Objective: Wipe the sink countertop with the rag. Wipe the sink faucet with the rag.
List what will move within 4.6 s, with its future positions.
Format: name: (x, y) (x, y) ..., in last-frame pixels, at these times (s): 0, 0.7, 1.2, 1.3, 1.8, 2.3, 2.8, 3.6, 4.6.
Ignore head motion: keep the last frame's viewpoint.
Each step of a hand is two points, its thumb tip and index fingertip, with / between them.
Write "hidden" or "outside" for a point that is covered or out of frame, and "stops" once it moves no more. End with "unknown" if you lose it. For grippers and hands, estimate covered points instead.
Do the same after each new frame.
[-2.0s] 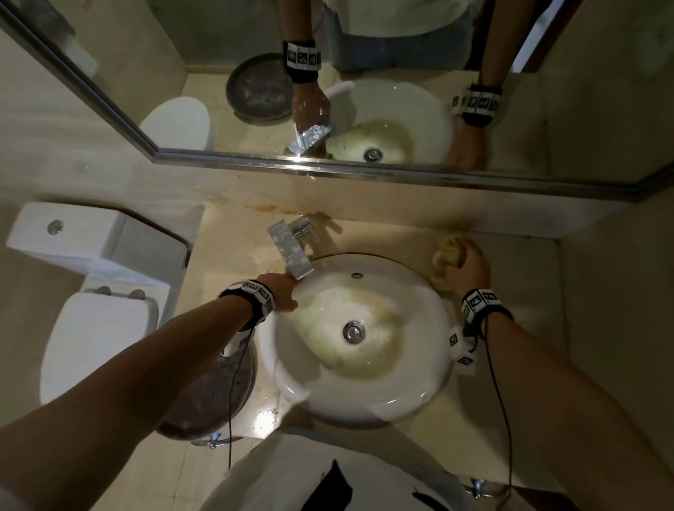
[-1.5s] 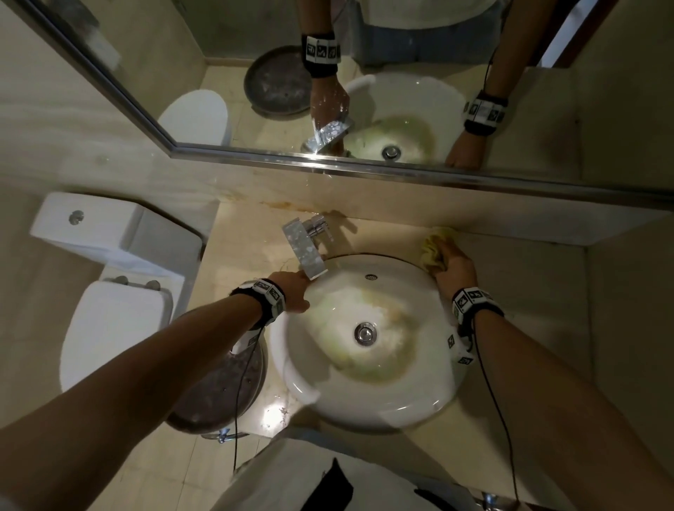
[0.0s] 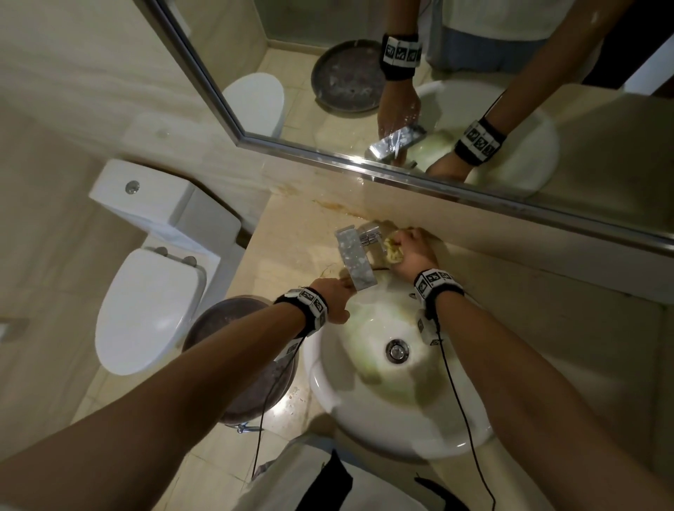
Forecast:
yellow and white rag: (394, 250) (442, 288) (393, 325) (386, 326) (300, 304) (282, 282) (285, 275) (324, 229) (337, 220)
left hand: (347, 311)/(360, 286) (394, 350)/(390, 312) (381, 312)/(389, 322) (378, 316)/(384, 315) (305, 313)/(291, 296) (274, 293)/(268, 273) (285, 304)/(278, 266) (316, 237)/(324, 218) (328, 223)/(343, 215)
right hand: (390, 266)/(394, 244) (431, 299)/(459, 270) (391, 336)/(409, 317) (380, 335)/(396, 317) (305, 333)/(320, 306) (288, 329)/(284, 303) (289, 317)/(284, 286) (317, 308)/(311, 285) (397, 299)/(391, 291)

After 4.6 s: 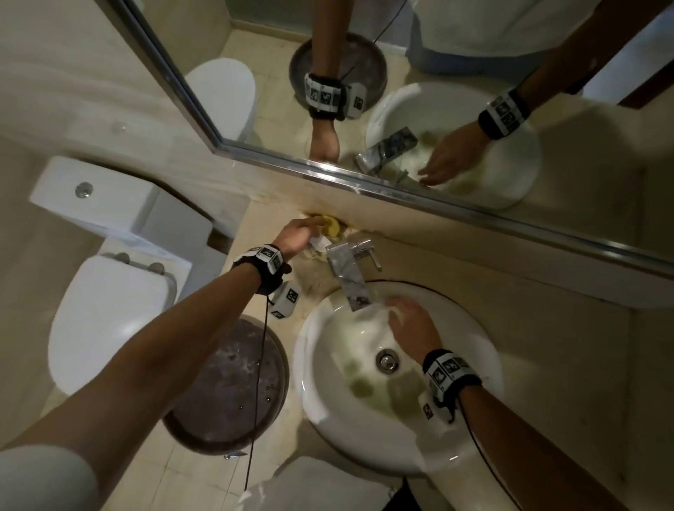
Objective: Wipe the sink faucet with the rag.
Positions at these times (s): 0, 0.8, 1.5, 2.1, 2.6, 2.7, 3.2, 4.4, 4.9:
yellow and white rag: (325, 232) (327, 237) (333, 234) (344, 231) (366, 259) (366, 260) (369, 262) (371, 269) (382, 259)
left hand: (317, 236)/(331, 226) (318, 237)/(329, 227) (324, 230)/(336, 224) (336, 235)/(343, 234) (345, 231)/(362, 235) (338, 231)/(353, 233) (276, 279)/(301, 265) (286, 360)/(312, 338) (282, 372)/(301, 349)
right hand: (391, 314)/(384, 305) (331, 216)/(333, 222) (339, 212)/(346, 232) (359, 216)/(370, 223) (368, 250)/(367, 252) (369, 260)/(367, 254) (371, 270)/(371, 232) (369, 290)/(369, 285) (396, 272)/(401, 268)

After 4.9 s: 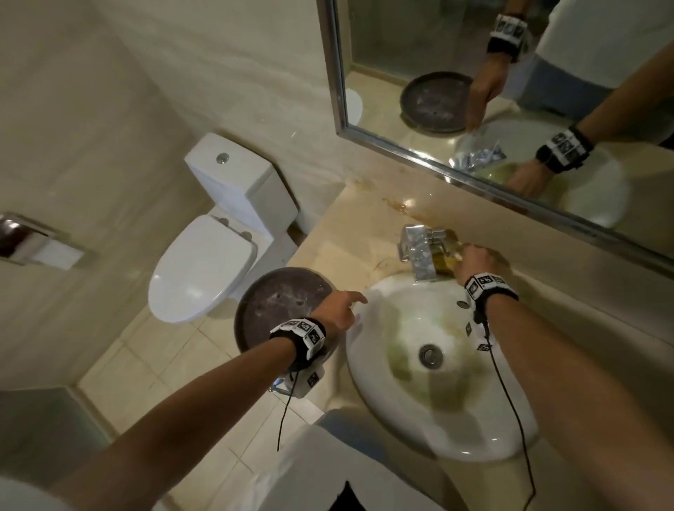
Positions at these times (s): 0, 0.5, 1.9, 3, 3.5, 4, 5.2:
yellow and white rag: (451, 251) (439, 251) (443, 263) (439, 254) (440, 255) (439, 257) (363, 259)
left hand: (345, 314)/(363, 304) (365, 296)/(385, 289) (367, 319)/(383, 286) (365, 322)/(383, 286) (363, 320)/(384, 287) (369, 295)/(386, 274) (358, 265)/(357, 247)
right hand: (461, 265)/(466, 263) (434, 250)/(443, 238) (436, 279)/(438, 271) (429, 275)/(432, 250) (428, 270)/(429, 261) (411, 274)/(422, 267) (359, 274)/(367, 247)

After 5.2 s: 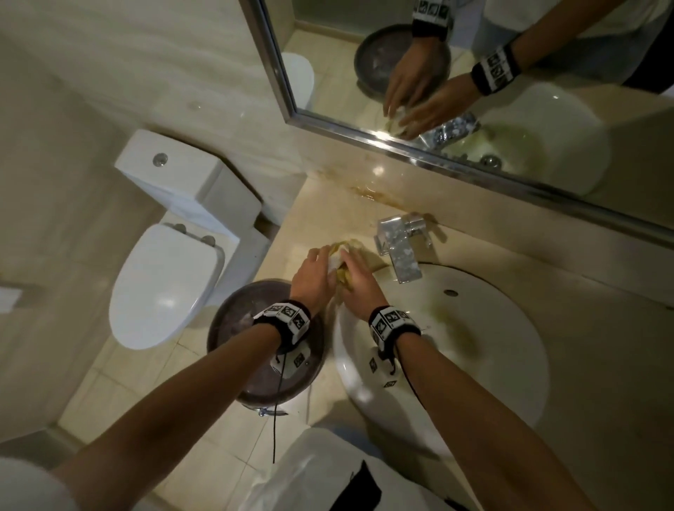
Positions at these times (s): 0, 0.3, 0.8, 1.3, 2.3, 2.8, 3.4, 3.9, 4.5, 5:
yellow and white rag: (339, 262) (355, 256) (377, 266) (339, 239) (362, 227) (340, 261) (437, 325) (586, 309) (476, 254) (435, 240)
left hand: (334, 270)/(330, 249) (359, 277)/(354, 252) (382, 272)/(368, 249) (331, 230)/(313, 223) (351, 221)/(343, 204) (329, 280)/(331, 243) (445, 341)/(436, 320) (370, 304)/(386, 290) (342, 314)/(377, 289) (335, 311)/(373, 289)
right hand: (336, 281)/(342, 248) (375, 305)/(365, 269) (417, 320)/(409, 289) (437, 315)/(432, 286) (452, 308)/(447, 279) (429, 328)/(422, 298) (429, 349)/(441, 311) (567, 315)/(608, 304) (471, 261)/(485, 245) (425, 254)/(433, 231)

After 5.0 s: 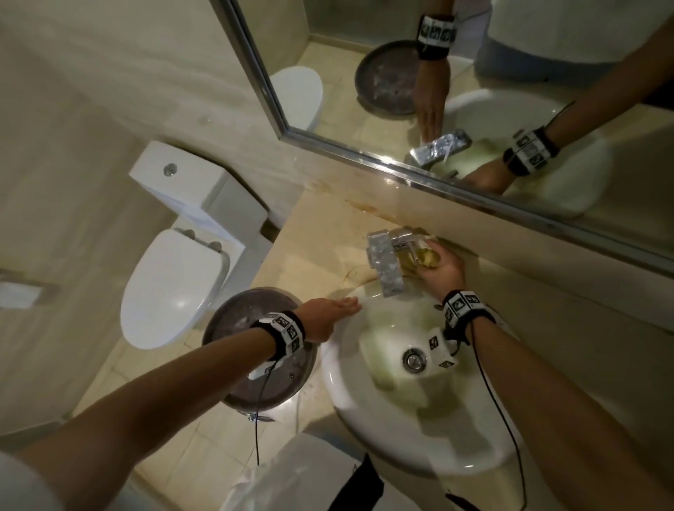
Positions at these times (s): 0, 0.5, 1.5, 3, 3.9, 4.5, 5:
yellow and white rag: (424, 255) (497, 292) (408, 252) (398, 231) (376, 223) (346, 279) (348, 273)
left hand: (322, 322)/(361, 301) (323, 314)/(360, 302) (321, 319)/(361, 301) (346, 233)/(368, 219) (346, 222)/(361, 217) (314, 288)/(323, 289) (339, 293)/(356, 276)
right hand: (414, 268)/(423, 245) (483, 301)/(507, 284) (404, 262)/(414, 236) (417, 270)/(410, 235) (420, 244)/(410, 222) (443, 273)/(435, 243) (436, 292)/(434, 271)

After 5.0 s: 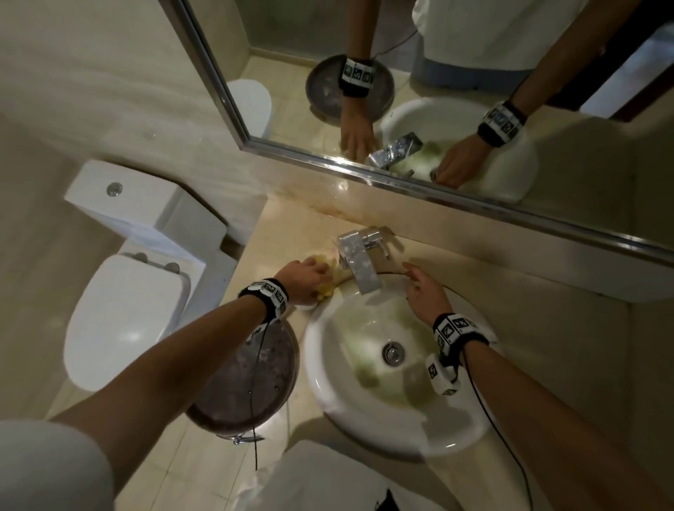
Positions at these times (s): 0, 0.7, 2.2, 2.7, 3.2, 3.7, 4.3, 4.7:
yellow and white rag: (322, 277) (278, 244) (302, 274) (334, 282) (298, 249) (361, 310) (437, 248) (379, 253)
left hand: (316, 298)/(330, 279) (279, 251)/(278, 250) (296, 296)/(299, 256) (334, 284)/(345, 272) (299, 260)/(290, 244) (373, 319)/(367, 320) (313, 326)/(329, 302) (304, 333)/(326, 302)
right hand: (408, 284)/(404, 265) (412, 286)/(407, 266) (406, 298)/(396, 275) (406, 314)/(394, 290) (413, 306)/(403, 285) (360, 335)/(366, 302) (429, 260)/(441, 245) (368, 262)/(374, 246)

